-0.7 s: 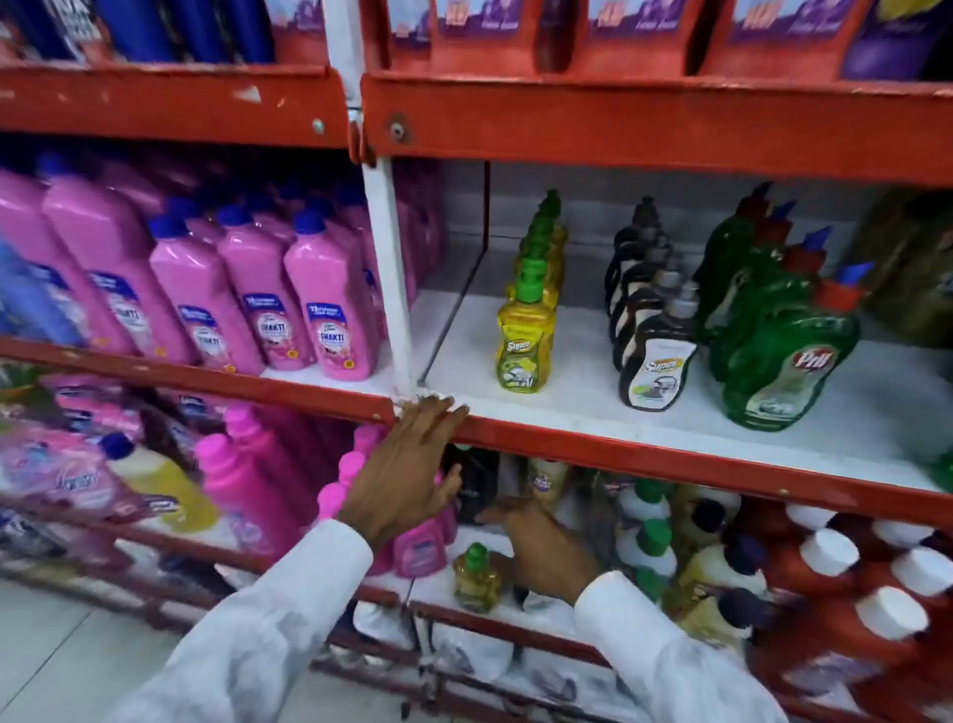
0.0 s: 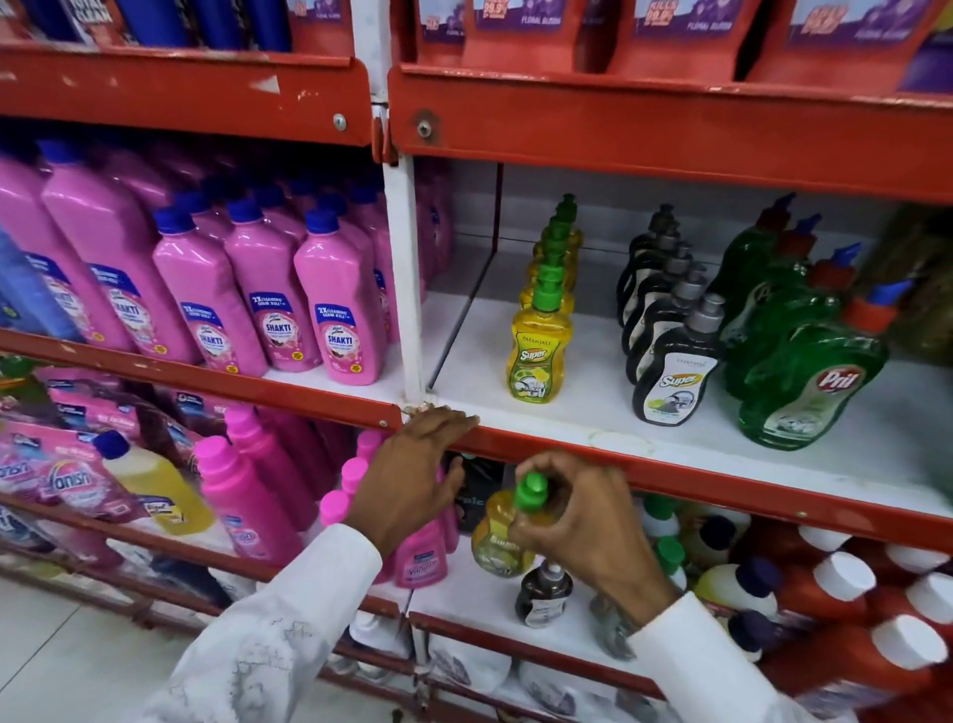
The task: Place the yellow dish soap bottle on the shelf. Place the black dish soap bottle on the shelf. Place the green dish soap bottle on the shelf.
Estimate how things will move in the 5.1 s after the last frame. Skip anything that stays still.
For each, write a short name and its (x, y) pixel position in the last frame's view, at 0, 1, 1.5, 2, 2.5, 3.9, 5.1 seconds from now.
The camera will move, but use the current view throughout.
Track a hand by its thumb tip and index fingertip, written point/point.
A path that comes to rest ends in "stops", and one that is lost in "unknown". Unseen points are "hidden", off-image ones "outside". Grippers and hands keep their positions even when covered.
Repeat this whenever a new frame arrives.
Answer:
yellow dish soap bottle with green cap: (506, 531) (529, 378) stops
black dish soap bottle with grey cap: (543, 595) (543, 595) (543, 595) (559, 591) (715, 429) (680, 401) (680, 401)
green Pril dish soap bottle: hidden outside outside outside outside outside (856, 420)
left hand: (455, 463)/(472, 419) (485, 474)/(486, 425) (502, 496)/(501, 426) (525, 482)/(527, 442) (581, 487)/(588, 446) (682, 531)/(684, 470) (788, 482)/(770, 427)
right hand: (515, 533)/(514, 480) (522, 352)/(531, 305) (558, 560)/(563, 542) (566, 584)/(567, 573) (722, 399)/(739, 357) outside (857, 465)/(896, 422)

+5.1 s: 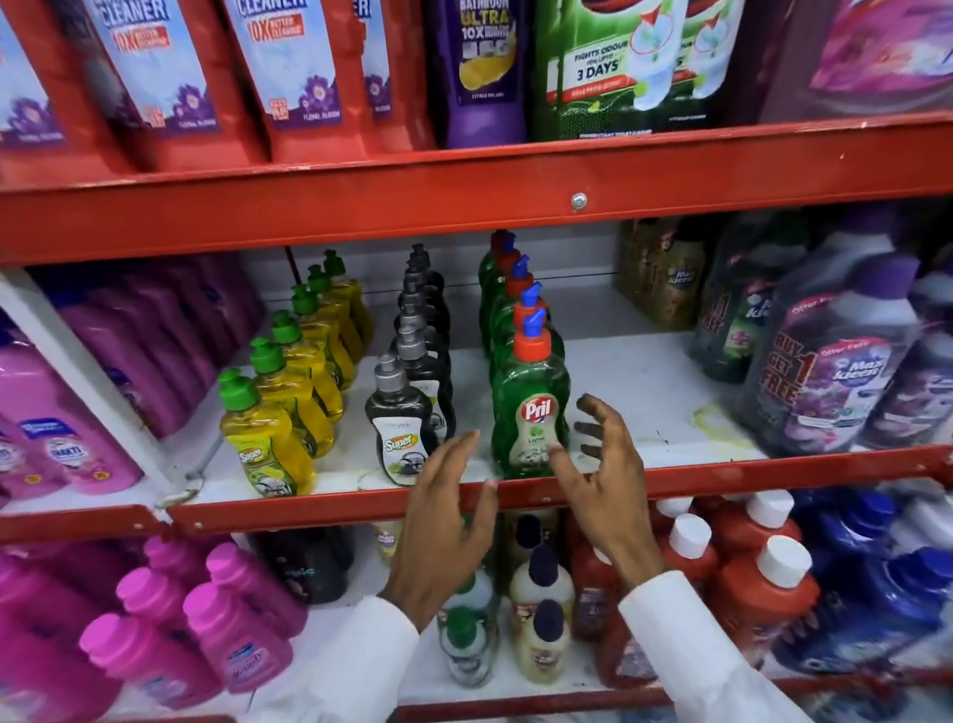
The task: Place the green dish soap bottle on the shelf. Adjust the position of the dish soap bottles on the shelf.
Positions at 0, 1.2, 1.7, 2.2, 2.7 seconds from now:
black dish soap bottle with grey cap: (401, 426) (401, 426) (422, 424) stops
left hand: (493, 478)/(480, 431) (385, 455)/(358, 421) (409, 469)/(401, 434) (341, 475)/(339, 453) (257, 486)/(256, 445)
right hand: (547, 446)/(581, 398) (432, 466)/(434, 426) (441, 459)/(441, 429) (421, 458)/(422, 440) (290, 476)/(291, 444)

